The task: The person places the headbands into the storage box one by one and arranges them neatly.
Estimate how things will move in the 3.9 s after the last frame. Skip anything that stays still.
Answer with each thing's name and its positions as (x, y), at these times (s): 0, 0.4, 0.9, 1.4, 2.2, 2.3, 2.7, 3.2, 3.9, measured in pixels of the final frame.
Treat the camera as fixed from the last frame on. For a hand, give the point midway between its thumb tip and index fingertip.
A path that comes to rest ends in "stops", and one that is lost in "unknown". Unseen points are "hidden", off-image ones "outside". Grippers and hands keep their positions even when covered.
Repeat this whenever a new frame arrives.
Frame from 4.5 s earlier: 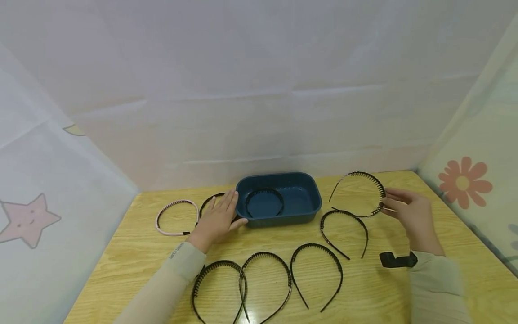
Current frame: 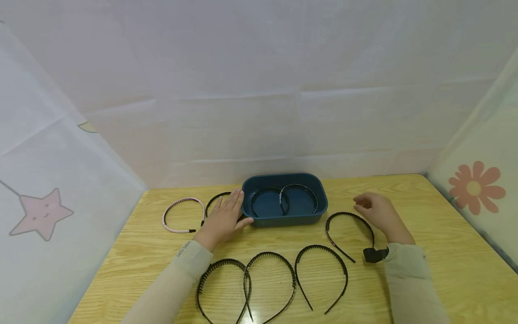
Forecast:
thin dark beaded headband: (350, 236) (350, 236) (350, 236) (350, 236) (347, 229) (348, 227) (353, 213) (358, 196) hidden
right hand: (347, 204) (351, 212) (351, 217) (353, 217) (355, 212) (357, 211) (365, 203) (374, 192) unknown

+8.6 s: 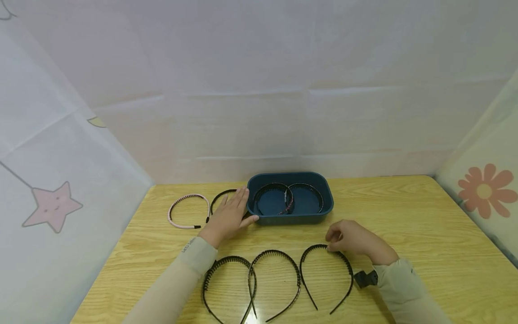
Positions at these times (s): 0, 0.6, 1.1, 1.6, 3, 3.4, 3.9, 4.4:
black toothed headband: (326, 277) (327, 276) (328, 271) (323, 260) (309, 191) (306, 181) (301, 189) hidden
right hand: (319, 246) (322, 249) (323, 243) (322, 232) (318, 176) (317, 168) (308, 174) unknown

